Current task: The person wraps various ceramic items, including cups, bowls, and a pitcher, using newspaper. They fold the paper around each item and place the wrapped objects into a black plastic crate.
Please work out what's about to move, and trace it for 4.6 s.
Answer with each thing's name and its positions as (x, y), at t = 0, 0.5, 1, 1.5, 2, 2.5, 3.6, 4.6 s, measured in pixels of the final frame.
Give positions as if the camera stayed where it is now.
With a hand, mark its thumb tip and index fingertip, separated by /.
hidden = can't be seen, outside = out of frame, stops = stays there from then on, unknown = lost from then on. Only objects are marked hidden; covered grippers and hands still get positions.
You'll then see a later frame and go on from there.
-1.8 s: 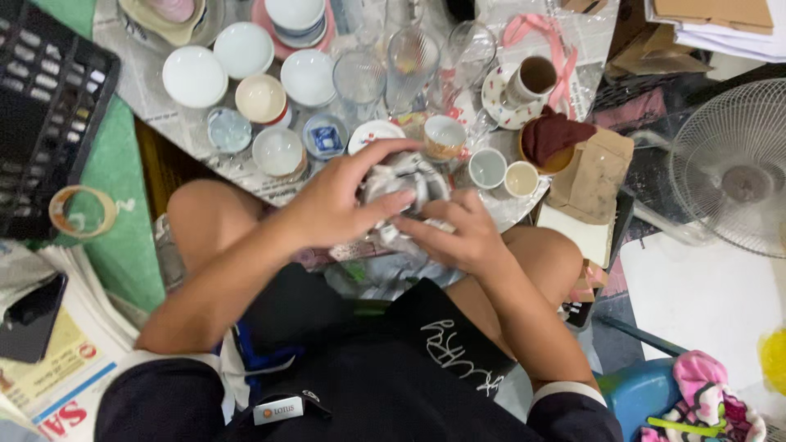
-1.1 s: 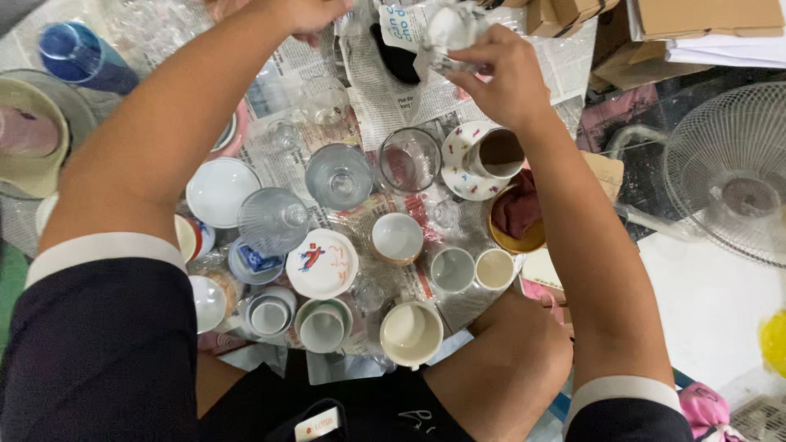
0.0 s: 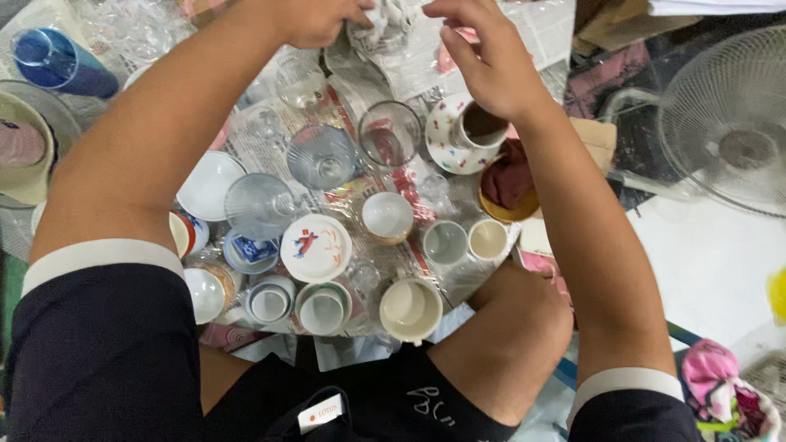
newspaper-wrapped bundle: (383, 27) (327, 75) (238, 152) (74, 294) hidden hidden hidden hidden
newspaper sheet with blue headline: hidden hidden outside outside outside outside (320, 397) outside
right hand: (441, 42)/(426, 19) (364, 302)/(338, 285) (196, 425)/(162, 413) outside outside (227, 431)/(199, 403) (336, 371)/(357, 337) (369, 357)/(353, 330)

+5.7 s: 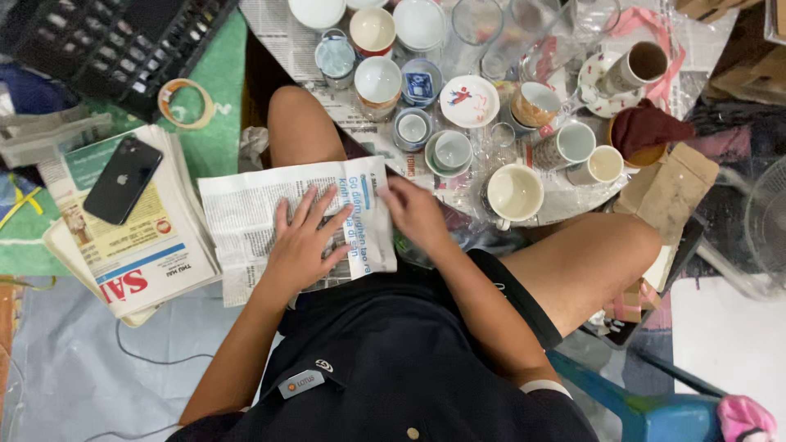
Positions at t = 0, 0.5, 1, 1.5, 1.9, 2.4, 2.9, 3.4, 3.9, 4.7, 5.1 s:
small white cup: (451, 150) (453, 153) (426, 157) (311, 207) (305, 221) (302, 228) (308, 225) hidden hidden hidden hidden
newspaper sheet with blue headline: (295, 227) (307, 219) (301, 219) (294, 224) (294, 219) (338, 195) (343, 212) (326, 240) (311, 247) (305, 259) (312, 250)
left hand: (348, 249)/(349, 208) (351, 238)/(349, 203) (349, 236)/(350, 210) (347, 274)/(350, 259) (235, 221)/(222, 208) (305, 248)/(291, 224) (315, 241)/(299, 213) (294, 236)/(303, 226) (314, 220)/(317, 185) (302, 225)/(292, 213) (296, 256)/(304, 262)
right hand: (383, 193)/(386, 187) (442, 173)/(446, 162) (437, 171)/(438, 157) (318, 236)/(321, 225) (315, 246)/(319, 233) (318, 247)/(314, 224) (365, 195)/(359, 196) (336, 250)/(319, 230) (328, 266)/(315, 230) (326, 260)/(291, 204) (313, 250)/(304, 202)

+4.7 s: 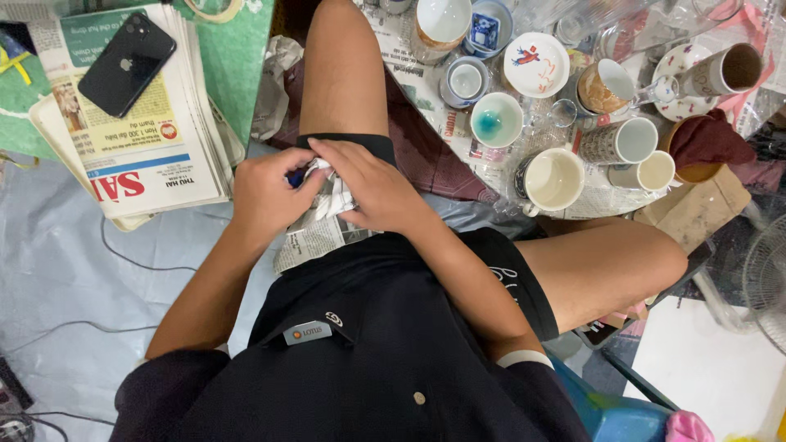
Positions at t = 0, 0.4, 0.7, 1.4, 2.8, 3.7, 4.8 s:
newspaper sheet with blue headline: (322, 209) (328, 199) (325, 202) (337, 188) (321, 174) (401, 174) outside
left hand: (324, 171)/(316, 155) (310, 201)/(315, 207) (311, 202)/(322, 223) (333, 207)/(341, 185) (329, 197)/(314, 202) (420, 197)/(402, 115) (565, 177)/(590, 143)
right hand: (343, 214)/(319, 146) (331, 200)/(333, 147) (337, 203)/(325, 146) (342, 203)/(331, 142) (335, 200)/(328, 158) (391, 210)/(409, 166) outside

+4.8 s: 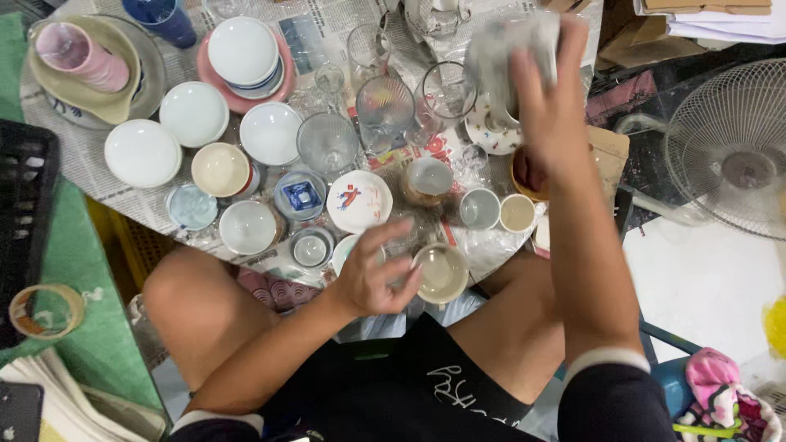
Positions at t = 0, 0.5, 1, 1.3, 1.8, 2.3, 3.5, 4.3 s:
newspaper sheet with blue headline: (510, 61) (443, 7) outside outside outside hidden hidden hidden
newspaper sheet with black text columns: hidden hidden hidden hidden outside outside (337, 334) (336, 368)
left hand: (421, 270)/(408, 257) (409, 297)/(407, 297) (405, 279)/(411, 269) (348, 271)/(340, 239) (45, 396)/(8, 386) outside (318, 371)/(327, 361) (326, 330)/(331, 321)
right hand: (513, 73)/(541, 26) (444, 15)/outside outside (387, 182)/(368, 94) outside/(94, 388) outside (387, 265)/(373, 263) (327, 355)/(343, 342)

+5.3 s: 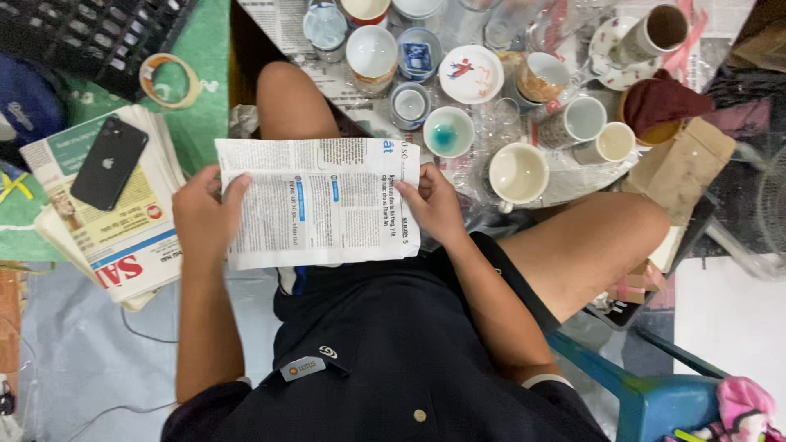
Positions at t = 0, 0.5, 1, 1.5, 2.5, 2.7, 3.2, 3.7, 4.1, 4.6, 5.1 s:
white bowl with teal center: (448, 131) (448, 131) (459, 132) (311, 184) (314, 194) (317, 194) hidden hidden hidden hidden hidden
newspaper sheet with black text columns: (319, 203) (317, 195) (308, 194) (307, 193) (327, 195) (343, 195) (307, 198) (296, 219) (307, 224) (300, 223) (288, 223)
left hand: (246, 180)/(231, 162) (337, 220)/(335, 185) (330, 214)/(329, 182) (290, 215)/(289, 205) (310, 226)/(297, 198) (316, 223)/(298, 192) (301, 209)/(300, 191) (322, 193)/(326, 174) (304, 193)/(315, 190) (305, 197)/(311, 194) (296, 193)/(294, 186)
right hand: (400, 185)/(405, 178) (429, 172)/(432, 165) (441, 170)/(444, 164) (337, 219)/(311, 205) (359, 202)/(366, 169) (389, 164)/(398, 149) (318, 241)/(319, 202) (315, 254)/(318, 205) (349, 251)/(348, 207) (342, 248)/(332, 226) (315, 230)/(299, 203)

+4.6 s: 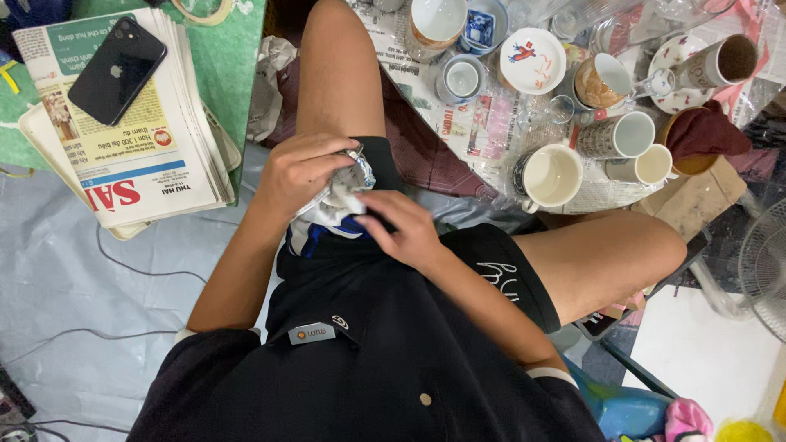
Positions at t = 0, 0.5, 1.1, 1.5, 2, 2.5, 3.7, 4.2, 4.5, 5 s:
newspaper sheet with black text columns: (340, 194) (330, 194) (320, 195) (327, 175) (345, 167) (340, 181) (519, 173) (596, 149) outside outside
left hand: (337, 162)/(346, 160) (327, 155)/(330, 148) (310, 208)/(314, 226) (348, 192)/(338, 193) (352, 209)/(347, 195) (346, 181)/(339, 180) (497, 212)/(563, 118) (576, 193)/(638, 86) (540, 192)/(574, 140) (537, 202)/(579, 162)
right hand: (363, 222)/(360, 199) (340, 198)/(332, 168) (356, 173)/(327, 134) (345, 177)/(336, 127) (366, 164)/(360, 133) (345, 193)/(336, 158) (497, 213)/(511, 173) (611, 191)/(617, 162) outside outside

